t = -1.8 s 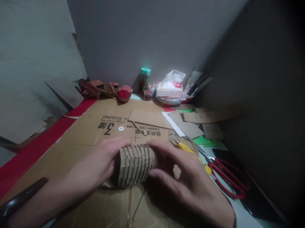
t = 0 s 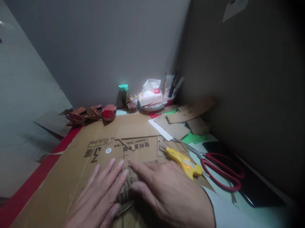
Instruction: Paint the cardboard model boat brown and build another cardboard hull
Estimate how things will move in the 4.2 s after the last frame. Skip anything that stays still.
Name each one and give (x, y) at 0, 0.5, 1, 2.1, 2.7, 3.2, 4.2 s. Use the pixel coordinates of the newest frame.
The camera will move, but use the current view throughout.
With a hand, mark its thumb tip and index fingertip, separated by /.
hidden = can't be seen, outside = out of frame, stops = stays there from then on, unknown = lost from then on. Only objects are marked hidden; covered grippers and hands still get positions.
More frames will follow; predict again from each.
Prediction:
curved corrugated cardboard piece: (126, 187) (124, 191) (126, 186) (118, 194) (114, 192) (122, 174) (124, 185)
unpainted cardboard boat hull: (124, 207) (121, 212) (125, 209) (116, 218) (106, 215) (118, 209) hidden
left hand: (114, 198)/(128, 174) (107, 202)/(123, 182) (104, 205)/(122, 183) (108, 207)/(117, 177) (79, 212)/(85, 199) (97, 207)/(100, 197) (110, 173)/(112, 153)
right hand: (135, 179)/(131, 165) (127, 200)/(121, 168) (140, 168)/(134, 159) (130, 188)/(121, 175) (132, 196)/(120, 173) (135, 185)/(135, 160) (133, 179)/(135, 144)

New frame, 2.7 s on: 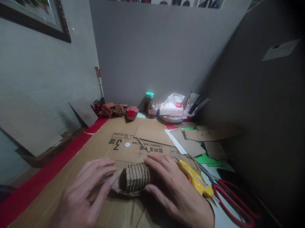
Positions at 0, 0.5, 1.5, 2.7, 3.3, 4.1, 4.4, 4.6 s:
curved corrugated cardboard piece: (136, 177) (150, 163) (147, 173) (144, 164) (145, 170) (145, 168) (143, 168) (142, 169)
unpainted cardboard boat hull: (129, 190) (145, 186) hidden (165, 171) (167, 175) (137, 189) stops
left hand: (111, 179)/(117, 172) (127, 180)/(133, 173) (141, 160)/(140, 146) (141, 173)/(131, 142) (144, 157)/(138, 142) (137, 175)/(137, 147) (134, 173)/(139, 148) (133, 174)/(140, 150)
right hand: (149, 185)/(143, 164) (159, 174)/(163, 156) (157, 170)/(159, 145) (155, 181)/(158, 150) (147, 187)/(153, 148) (149, 184)/(148, 152) (150, 184)/(148, 152) (150, 186)/(147, 154)

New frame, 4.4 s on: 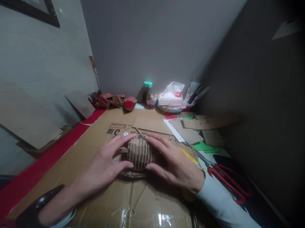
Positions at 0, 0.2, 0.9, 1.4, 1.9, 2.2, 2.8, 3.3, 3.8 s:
curved corrugated cardboard piece: (141, 154) (140, 156) (137, 163) (136, 164) (142, 164) (142, 162) (143, 162) (145, 161) (145, 159)
unpainted cardboard boat hull: (136, 174) (136, 174) (134, 179) (122, 172) (136, 178) (135, 177) (141, 178) (142, 176) (142, 175)
left hand: (132, 159)/(137, 136) (130, 160)/(137, 138) (129, 170)/(140, 141) (134, 171)/(140, 140) (129, 153)/(136, 144) (128, 154)/(136, 140) (128, 161)/(141, 143) (132, 163)/(143, 145) (132, 158)/(144, 143)
right hand: (147, 169)/(146, 139) (148, 170)/(145, 141) (147, 180)/(139, 151) (146, 184)/(140, 151) (143, 183)/(141, 146) (144, 181)/(144, 142) (152, 164)/(148, 141) (155, 168)/(150, 143) (157, 163)/(152, 140)

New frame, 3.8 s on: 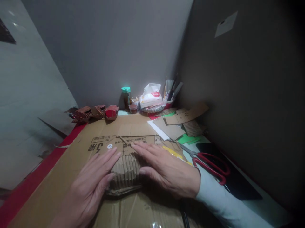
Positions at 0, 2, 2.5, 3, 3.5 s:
curved corrugated cardboard piece: (126, 171) (131, 159) (142, 142) (130, 145) (113, 141)
left hand: (112, 174)/(122, 154) (117, 159)/(119, 145) unknown
right hand: (138, 172)/(132, 147) (149, 164)/(140, 143) (150, 152)/(145, 134) (146, 167)/(144, 124) (133, 139)/(135, 151)

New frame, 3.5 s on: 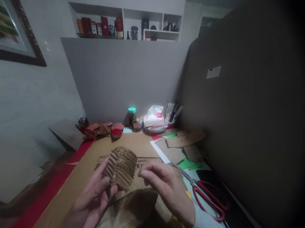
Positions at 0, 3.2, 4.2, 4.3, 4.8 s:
curved corrugated cardboard piece: (122, 168) (119, 209) (134, 192) (132, 192) (130, 193)
right hand: (139, 171)/(140, 182) (134, 199)/(125, 194) (141, 180)/(134, 173) (139, 180)/(130, 178) (135, 188)/(127, 182)

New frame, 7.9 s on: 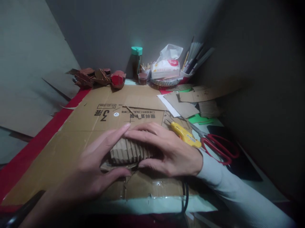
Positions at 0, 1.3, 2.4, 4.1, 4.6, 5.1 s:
curved corrugated cardboard piece: (131, 151) (134, 144) (134, 147) hidden hidden (119, 132)
unpainted cardboard boat hull: (122, 168) (128, 160) (128, 162) hidden hidden (125, 142)
left hand: (131, 166)/(126, 125) (119, 137)/(131, 130) unknown
right hand: (137, 168)/(125, 134) (139, 149)/(132, 124) (138, 155)/(131, 133) (204, 101)/(195, 92) (252, 115)/(237, 109) (234, 129)/(225, 124)

